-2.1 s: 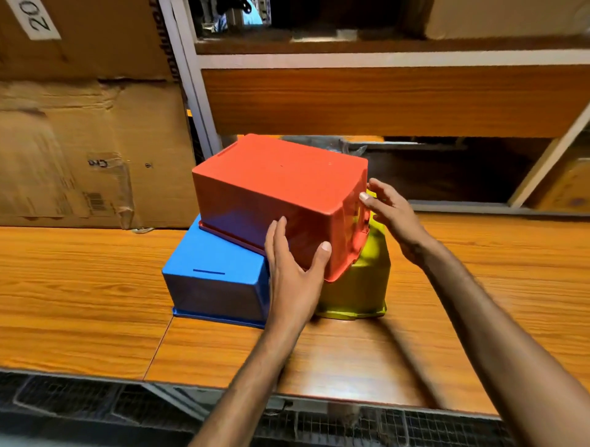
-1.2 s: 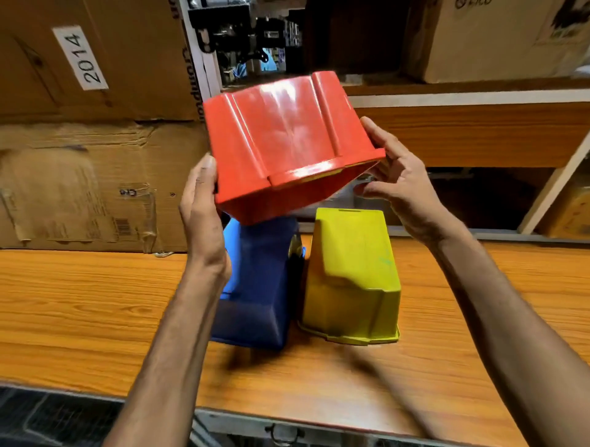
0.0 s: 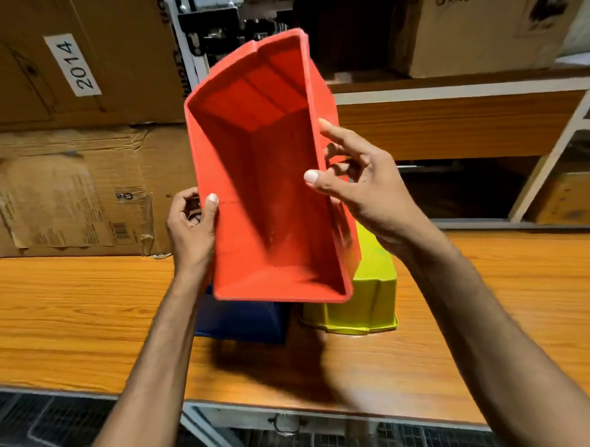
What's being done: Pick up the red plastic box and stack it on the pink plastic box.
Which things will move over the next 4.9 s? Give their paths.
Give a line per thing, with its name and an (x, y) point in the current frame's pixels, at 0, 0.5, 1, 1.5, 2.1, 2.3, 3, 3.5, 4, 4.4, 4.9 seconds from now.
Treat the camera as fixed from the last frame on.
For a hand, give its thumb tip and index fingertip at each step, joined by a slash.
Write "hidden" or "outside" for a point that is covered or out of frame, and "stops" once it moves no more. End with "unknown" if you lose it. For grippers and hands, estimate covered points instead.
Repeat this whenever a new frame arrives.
red plastic box: (273, 180) (288, 189) (310, 238) (398, 286) outside outside hidden hidden hidden hidden outside
left hand: (213, 196)/(205, 191) (224, 212)/(226, 202) (233, 210)/(242, 207) (313, 216)/(323, 216) outside outside unknown
right hand: (312, 178)/(322, 126) (318, 161)/(321, 129) (377, 204)/(355, 181) (514, 246)/(471, 220) outside unknown

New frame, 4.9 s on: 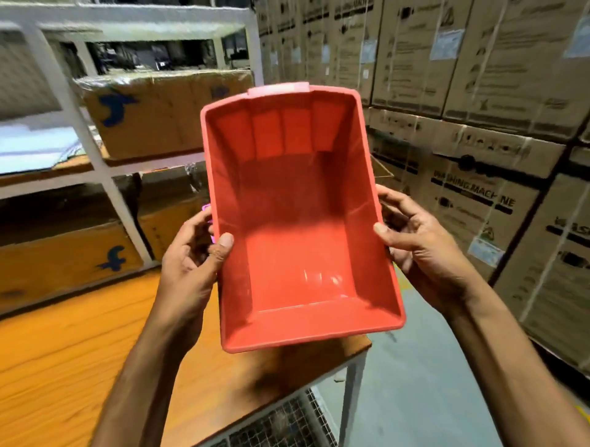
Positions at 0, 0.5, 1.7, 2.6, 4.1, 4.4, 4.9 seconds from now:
red plastic box: (300, 218) (265, 149) (260, 223) (251, 144) (256, 142) (239, 139) (225, 137)
left hand: (229, 233)/(220, 201) (215, 171)/(199, 152) (218, 230)/(218, 226) (210, 133)/(214, 111) (217, 169)/(203, 147) (189, 168)/(177, 146) (179, 186)/(167, 161)
right hand: (372, 226)/(367, 189) (317, 160)/(309, 135) (293, 213)/(287, 208) (286, 137)/(280, 111) (299, 139)/(299, 132) (292, 155)/(287, 128) (285, 170)/(282, 133)

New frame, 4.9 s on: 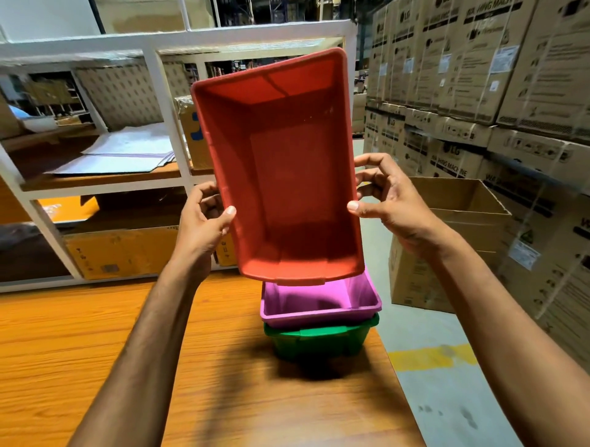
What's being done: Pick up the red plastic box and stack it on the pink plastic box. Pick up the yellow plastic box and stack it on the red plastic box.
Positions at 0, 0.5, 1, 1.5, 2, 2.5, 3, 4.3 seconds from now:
red plastic box: (286, 166) (308, 207) (313, 241) (312, 254) (313, 257) (319, 262) (306, 278) hidden
left hand: (233, 211)/(225, 184) (253, 204)/(256, 195) (263, 237)/(270, 231) (265, 244)/(269, 242) (266, 244)/(260, 238) (234, 303)/(228, 289) outside unknown
right hand: (350, 211)/(353, 166) (360, 200)/(346, 182) (355, 231)/(353, 220) (354, 241)/(351, 233) (356, 242)/(352, 232) (378, 279)/(373, 266) outside/(294, 418) outside

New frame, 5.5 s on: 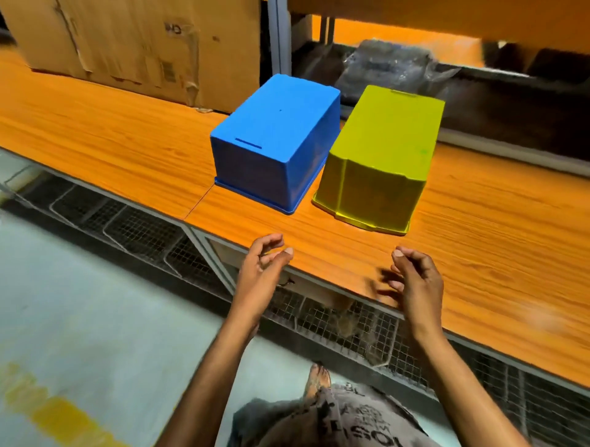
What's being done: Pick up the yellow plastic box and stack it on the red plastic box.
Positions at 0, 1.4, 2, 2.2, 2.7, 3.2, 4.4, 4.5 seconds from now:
yellow plastic box: (383, 159) (409, 151) (444, 153) (445, 151) (448, 157) (445, 195) (452, 140) (446, 142)
left hand: (291, 246)/(285, 229) (350, 159)/(342, 123) (378, 120)/(381, 92) (373, 121)/(373, 109) (389, 98)/(404, 73) (457, 104)/(476, 85) (383, 127)/(382, 106) (378, 131)/(378, 107)
right hand: (397, 252)/(397, 246) (424, 201)/(467, 156) outside outside (576, 128)/outside (522, 109)/(523, 85) (536, 152)/(555, 121) (522, 160)/(545, 125)

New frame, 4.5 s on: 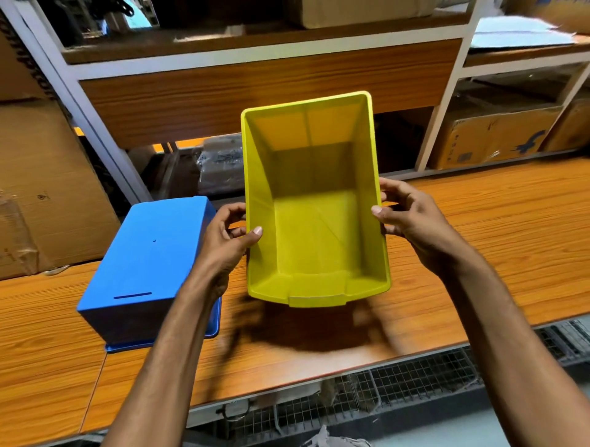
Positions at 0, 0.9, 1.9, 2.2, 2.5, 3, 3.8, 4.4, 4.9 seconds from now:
yellow plastic box: (314, 201) (361, 292) outside outside outside outside outside outside outside
left hand: (261, 231)/(250, 210) (295, 280)/(302, 249) outside outside outside outside outside outside outside
right hand: (373, 212)/(370, 183) (437, 298)/(438, 273) outside outside outside outside outside outside outside

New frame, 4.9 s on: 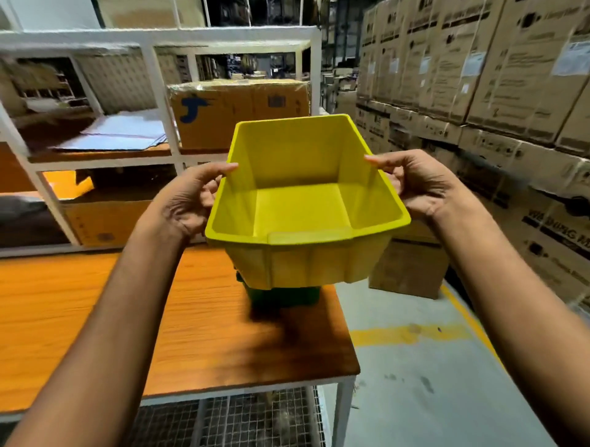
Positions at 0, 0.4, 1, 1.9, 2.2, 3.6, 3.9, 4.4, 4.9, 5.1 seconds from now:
yellow plastic box: (304, 203) (280, 151) (277, 185) (280, 209) (281, 205) (280, 152) (282, 115) (282, 124) (273, 186) (275, 179)
left hand: (239, 169)/(243, 170) (230, 148)/(228, 136) (233, 169)/(233, 164) (242, 204)/(242, 203) (244, 189)/(242, 190) (263, 78)/(250, 52) (213, 82)/(195, 65) (230, 123)/(223, 117) (226, 154)/(222, 158) (229, 159)/(230, 157)
right hand: (364, 165)/(355, 158) (329, 161)/(323, 143) (320, 175)/(316, 167) (315, 206)/(313, 200) (318, 193)/(316, 191) (306, 94)/(304, 83) (338, 96)/(335, 88) (327, 125)/(324, 117) (315, 153)/(318, 152) (317, 155)/(315, 153)

